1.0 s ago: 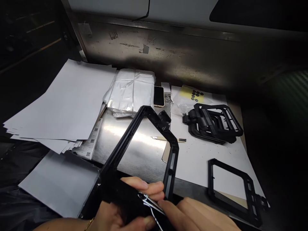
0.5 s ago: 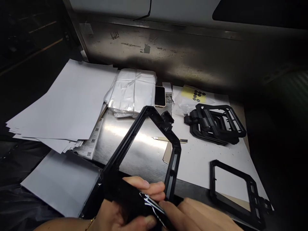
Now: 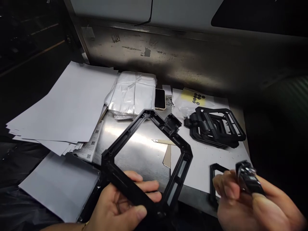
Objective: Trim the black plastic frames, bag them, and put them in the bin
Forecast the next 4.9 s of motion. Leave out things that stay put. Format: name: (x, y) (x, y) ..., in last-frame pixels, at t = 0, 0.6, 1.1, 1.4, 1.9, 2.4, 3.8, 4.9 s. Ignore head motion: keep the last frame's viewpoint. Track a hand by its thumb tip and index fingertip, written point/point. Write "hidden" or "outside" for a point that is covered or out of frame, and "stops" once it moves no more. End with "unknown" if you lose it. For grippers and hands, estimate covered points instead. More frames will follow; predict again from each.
black plastic frame: (147, 164) (148, 170) (105, 163) (103, 170) (104, 168) (119, 170) outside outside
clear plastic bag: hidden hidden hidden hidden (140, 98) (146, 114) (130, 171) (54, 220)
left hand: (146, 206)/(141, 181) (143, 205)/(153, 196) (94, 154)/(99, 155) (93, 162)/(97, 169) (98, 159)/(103, 165) (116, 153)/(119, 159) (110, 190)/(116, 200) (36, 230)/outside

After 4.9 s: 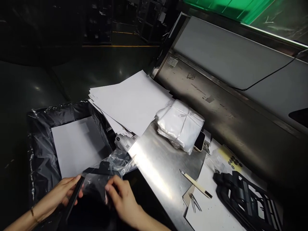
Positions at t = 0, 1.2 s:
black plastic frame: (90, 196) (87, 152)
clear plastic bag: (106, 176) (95, 152)
left hand: (84, 174)/(84, 184) (85, 155)/(89, 153)
right hand: (107, 184)/(107, 190) (95, 137)/(96, 141)

